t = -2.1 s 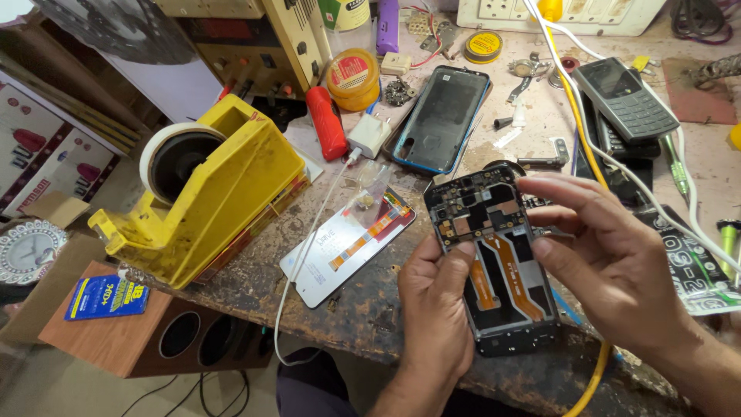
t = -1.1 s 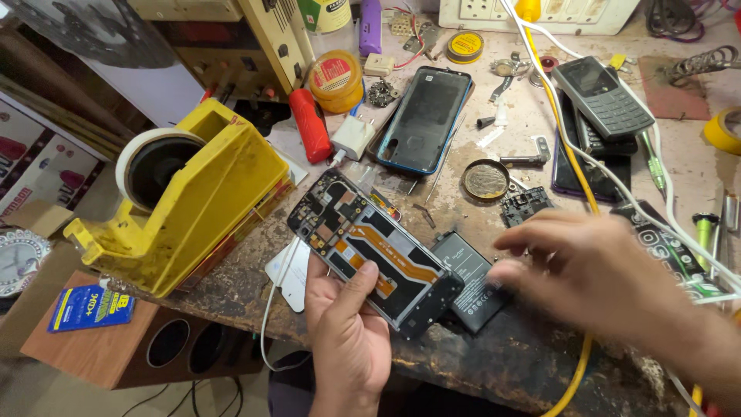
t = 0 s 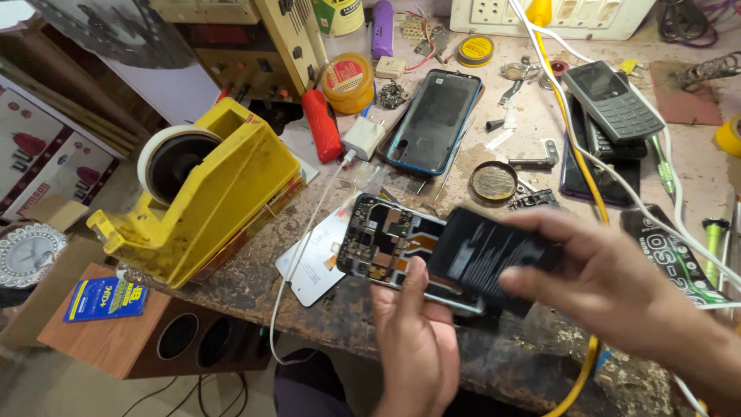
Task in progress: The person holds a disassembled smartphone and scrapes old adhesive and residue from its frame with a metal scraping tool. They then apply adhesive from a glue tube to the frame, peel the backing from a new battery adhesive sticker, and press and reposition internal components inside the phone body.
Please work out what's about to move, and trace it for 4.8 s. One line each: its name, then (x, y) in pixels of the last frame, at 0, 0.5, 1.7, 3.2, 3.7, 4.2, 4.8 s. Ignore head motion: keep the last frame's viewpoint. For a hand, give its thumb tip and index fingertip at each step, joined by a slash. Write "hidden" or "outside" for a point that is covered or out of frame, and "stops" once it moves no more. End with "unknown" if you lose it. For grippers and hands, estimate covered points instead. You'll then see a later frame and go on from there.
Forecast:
disassembled smartphone body: (417, 255) (444, 256) (454, 261) (485, 266) (499, 272) (500, 273) (491, 278)
black phone battery: (492, 261) (476, 262) (481, 270) (506, 288) (521, 296) (520, 298) (513, 301)
left hand: (412, 263)/(401, 238) (445, 290)/(428, 238) (451, 279)/(433, 237) (502, 286)/(490, 257) (510, 292)/(502, 264) (509, 293)/(501, 269) (502, 289)/(493, 260)
right hand: (510, 283)/(492, 231) (491, 283)/(495, 221) (519, 267)/(509, 258) (519, 265)/(497, 232) (520, 247)/(515, 224) (523, 254)/(505, 230) (532, 262)/(493, 235)

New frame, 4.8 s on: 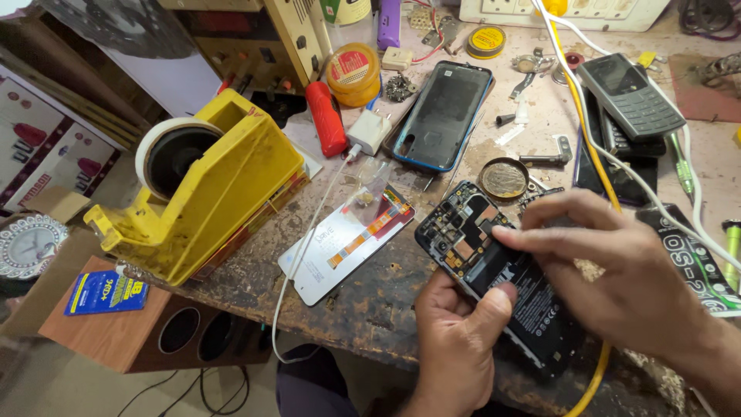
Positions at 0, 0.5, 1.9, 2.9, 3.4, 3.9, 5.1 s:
disassembled smartphone body: (498, 277) (506, 278) (513, 278) (527, 290) (529, 292) stops
black phone battery: (523, 303) (532, 303) (537, 305) (546, 318) (548, 321) stops
left hand: (509, 289)/(499, 259) (514, 290)/(504, 260) (518, 301)/(516, 281) (532, 313)/(534, 292) (533, 312)/(536, 286) (530, 307)/(533, 276) (536, 312)/(539, 282)
right hand: (541, 262)/(502, 234) (549, 248)/(519, 227) (539, 252)/(540, 218) (553, 256)/(551, 235) (556, 257)/(549, 239) (555, 253)/(546, 234) (562, 252)/(545, 234)

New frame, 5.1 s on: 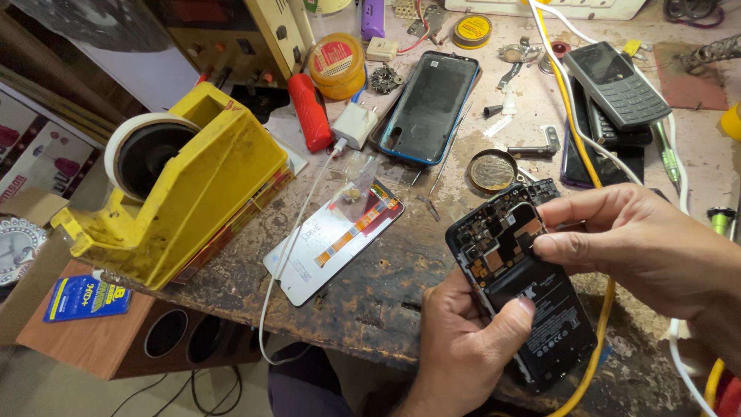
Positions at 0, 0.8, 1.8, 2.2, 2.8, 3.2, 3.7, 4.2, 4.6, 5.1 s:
disassembled smartphone body: (521, 287) (518, 285) (519, 278) (519, 280) (515, 282) (515, 277) (511, 277) (510, 272) (496, 274) (496, 274)
black phone battery: (541, 315) (536, 311) (538, 304) (538, 307) (534, 310) (534, 304) (530, 304) (529, 299) (517, 302) (514, 304)
left hand: (526, 304)/(529, 274) (500, 281)/(517, 256) (479, 277)/(497, 245) (483, 274)/(495, 243) (479, 271)/(489, 239) (476, 271)/(490, 242) (478, 267)/(483, 242) (478, 269)/(488, 237) (474, 266)/(485, 232) (473, 258)/(482, 228)
right hand: (551, 243)/(534, 225) (542, 241)/(527, 223) (549, 244)/(535, 216) (549, 253)/(534, 222) (543, 256)/(528, 227) (539, 247)/(525, 220) (531, 251)/(522, 215) (536, 238)/(527, 208) (533, 261)/(508, 243) (516, 267)/(494, 240)

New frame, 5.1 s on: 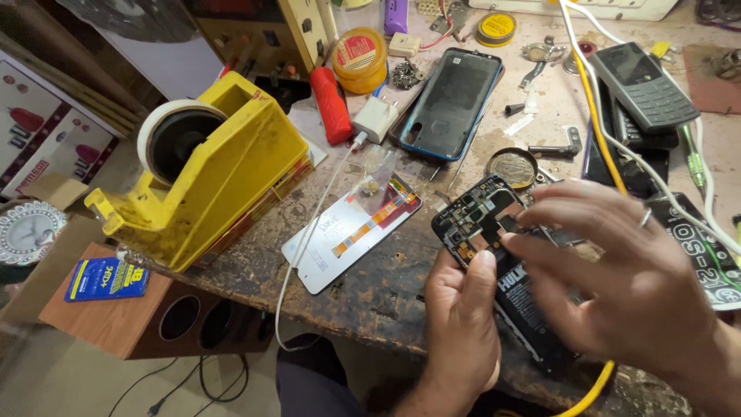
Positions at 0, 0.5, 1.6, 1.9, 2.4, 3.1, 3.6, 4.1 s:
disassembled smartphone body: (509, 273) (523, 277) (450, 303) (458, 292) (460, 293) (465, 295) (469, 309) (471, 311)
black phone battery: (527, 303) (540, 308) (416, 327) (420, 319) (426, 307) (434, 289) (442, 300) (444, 302)
small white cleaning cloth: hidden hidden hidden hidden hidden (625, 256) (601, 326) (590, 328)
black and green printed packet: (698, 255) (698, 255) (698, 255) (698, 255) (685, 255) hidden hidden outside
left hand: (487, 256)/(497, 227) (500, 257)/(506, 226) (478, 269)/(470, 242) (510, 334)/(485, 230) (514, 345)/(527, 238) (512, 344)/(521, 279) (520, 360)/(528, 302) (527, 360)/(532, 300)
right hand: (531, 267)/(510, 239) (533, 261)/(509, 206) (692, 223)/(683, 206) (717, 381)/(689, 346) (698, 342)/(698, 321) (646, 298)/(626, 272) (568, 290)/(564, 271) (554, 287)/(547, 271)

